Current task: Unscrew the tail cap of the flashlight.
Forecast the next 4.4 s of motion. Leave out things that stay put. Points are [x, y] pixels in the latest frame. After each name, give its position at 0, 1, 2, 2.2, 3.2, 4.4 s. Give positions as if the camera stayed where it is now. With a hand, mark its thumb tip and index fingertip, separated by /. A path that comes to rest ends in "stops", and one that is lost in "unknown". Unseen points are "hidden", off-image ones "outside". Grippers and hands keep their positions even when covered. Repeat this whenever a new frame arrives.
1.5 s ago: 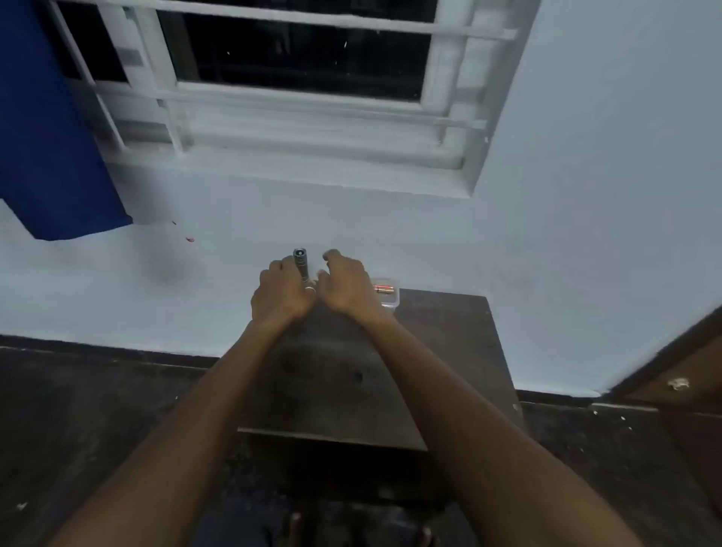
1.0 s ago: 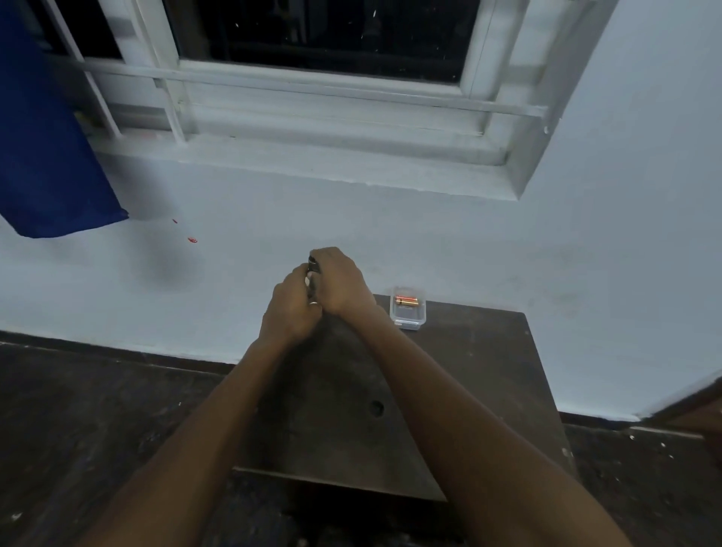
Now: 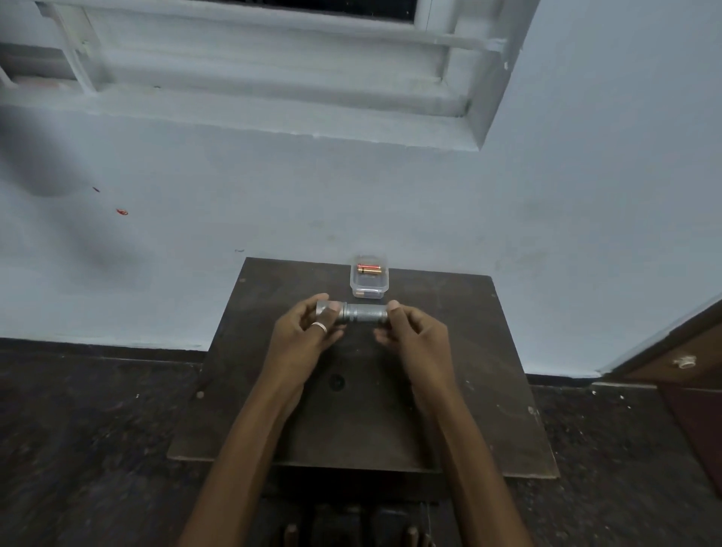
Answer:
silver flashlight body: [353, 312] [339, 307] [347, 307] stops
silver tail cap: [390, 314] [371, 305] [382, 306] stops
left hand: [334, 306]/[329, 295] [315, 292]/[323, 302] [320, 290]/[329, 298] [324, 291]/[331, 297] [319, 289]/[329, 295] [317, 289]/[326, 295]
right hand: [394, 305]/[380, 308] [374, 297]/[365, 298] [385, 293]/[377, 298] [385, 295]/[378, 317] [377, 320]/[378, 300] [381, 317]/[377, 302]

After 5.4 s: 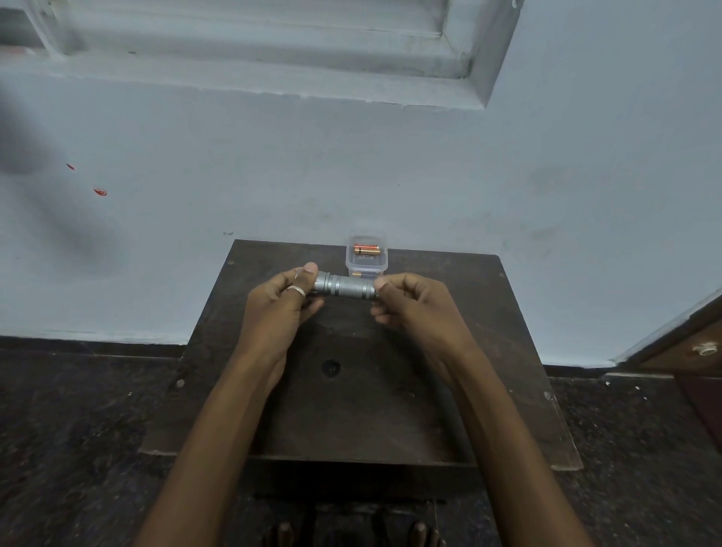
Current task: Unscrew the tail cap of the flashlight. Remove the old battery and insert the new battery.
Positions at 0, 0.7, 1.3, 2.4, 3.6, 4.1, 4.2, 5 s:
silver flashlight body: [341, 285] [340, 286] [340, 286] [328, 277] [344, 282] [301, 273] [294, 272] [288, 276]
silver tail cap: [377, 290] [377, 290] [379, 290] [382, 313] stops
yellow battery: hidden hidden hidden hidden hidden [391, 263] [390, 264] [381, 281]
left hand: [310, 265]/[321, 273] [309, 265]/[320, 272] [310, 264]/[321, 272] [297, 261]/[306, 269] [339, 303]/[333, 262] [313, 294]/[297, 278] [309, 293]/[290, 281] [344, 287]/[345, 316]
right hand: [379, 282]/[372, 290] [375, 292]/[373, 283] [383, 277]/[374, 295] [376, 323]/[383, 298] [385, 269]/[381, 262] [407, 258]/[403, 252] [407, 259]/[403, 253] [396, 267]/[396, 270]

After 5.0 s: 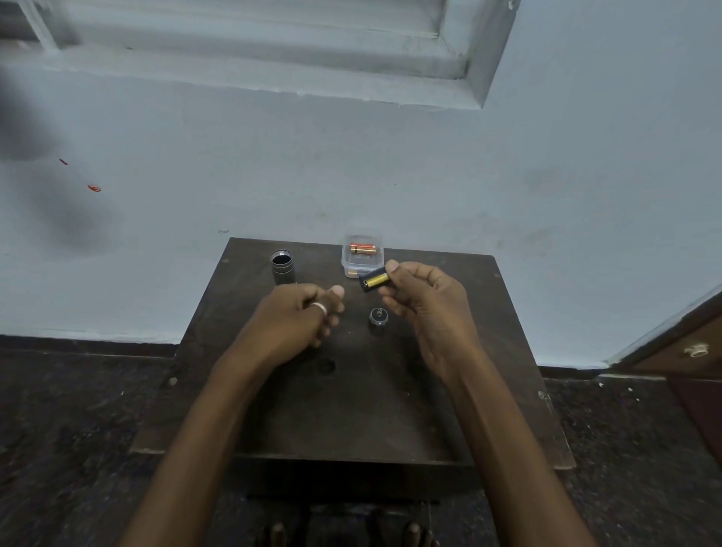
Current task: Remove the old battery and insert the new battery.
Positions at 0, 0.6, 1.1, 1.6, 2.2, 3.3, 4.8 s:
black battery holder: [376, 279] [360, 284] stops
yellow battery: [377, 280] [359, 284] [363, 288] [366, 289] hidden hidden hidden
left hand: [339, 285]/[340, 314] [351, 278]/[367, 287] [357, 280]/[368, 297] [357, 283]/[368, 300] [350, 281]/[364, 296] [344, 281]/[366, 292] [352, 282]/[369, 303]
right hand: [391, 266]/[392, 269] [362, 291]/[372, 255] [356, 302]/[372, 256] [362, 306]/[370, 268] [378, 271]/[369, 266] [371, 287]/[377, 279] [354, 306]/[364, 266]

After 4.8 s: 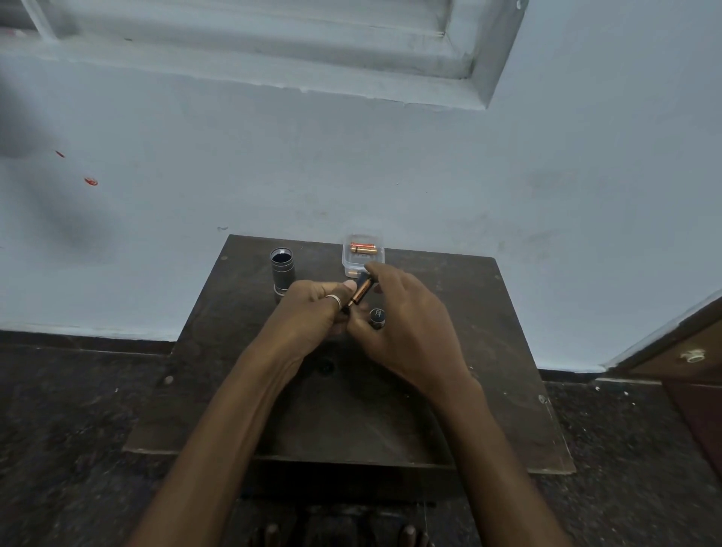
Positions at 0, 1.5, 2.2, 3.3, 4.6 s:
copper and black battery: [361, 292] [421, 298] [395, 316] hidden hidden
left hand: [353, 282]/[370, 303] [344, 277]/[361, 288] [343, 280]/[361, 291] [350, 277]/[368, 286] [351, 281]/[369, 289]
right hand: [355, 306]/[366, 266] [420, 298]/[423, 303] [408, 296]/[405, 311] [349, 304]/[367, 256] [361, 281]/[373, 274]

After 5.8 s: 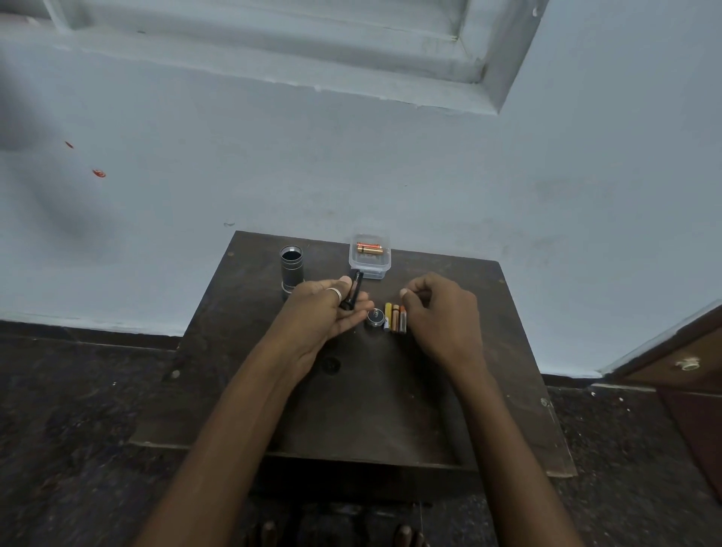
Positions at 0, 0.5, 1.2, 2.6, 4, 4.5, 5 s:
copper-colored battery: [370, 252] [370, 252] [370, 252] [370, 252] [370, 252] [375, 242] [380, 231]
left hand: [347, 281]/[362, 289] [340, 282]/[353, 288] [344, 284]/[358, 289] [354, 283]/[376, 286] [349, 282]/[362, 286] stops
right hand: [407, 289]/[404, 295] [368, 255]/[362, 254] [368, 251]/[360, 259] [372, 265]/[372, 260] [388, 251]/[384, 239] [368, 246]/[364, 243] [373, 235]/[372, 229]

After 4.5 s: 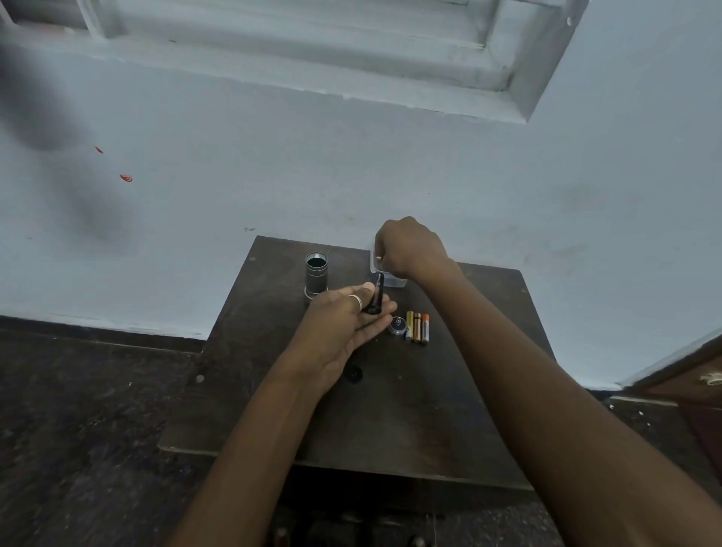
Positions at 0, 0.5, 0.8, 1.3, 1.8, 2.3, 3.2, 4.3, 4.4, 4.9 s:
copper-colored battery: [398, 250] [405, 239] [391, 278] [377, 288] [379, 285] [378, 286] hidden hidden hidden hidden
red battery: [390, 254] [390, 254] [390, 254] [390, 254] [390, 254] [390, 254] [382, 256] [382, 290] [379, 294] [386, 286]
left hand: [371, 289]/[383, 293] [371, 291]/[385, 296] [373, 291]/[393, 294] [372, 289]/[394, 289] [382, 291]/[392, 292] [383, 293]/[395, 293] [374, 298]/[387, 297] [373, 295]/[395, 289] [371, 294]/[393, 291] [389, 292]/[399, 296]
right hand: [389, 253]/[384, 250] [399, 243]/[398, 237] [396, 278]/[398, 269] [379, 296]/[379, 276] [377, 306]/[393, 255] [382, 313]/[390, 260] [392, 253]/[388, 246] [384, 295]/[382, 291] [377, 309]/[372, 294] [383, 313]/[393, 262]

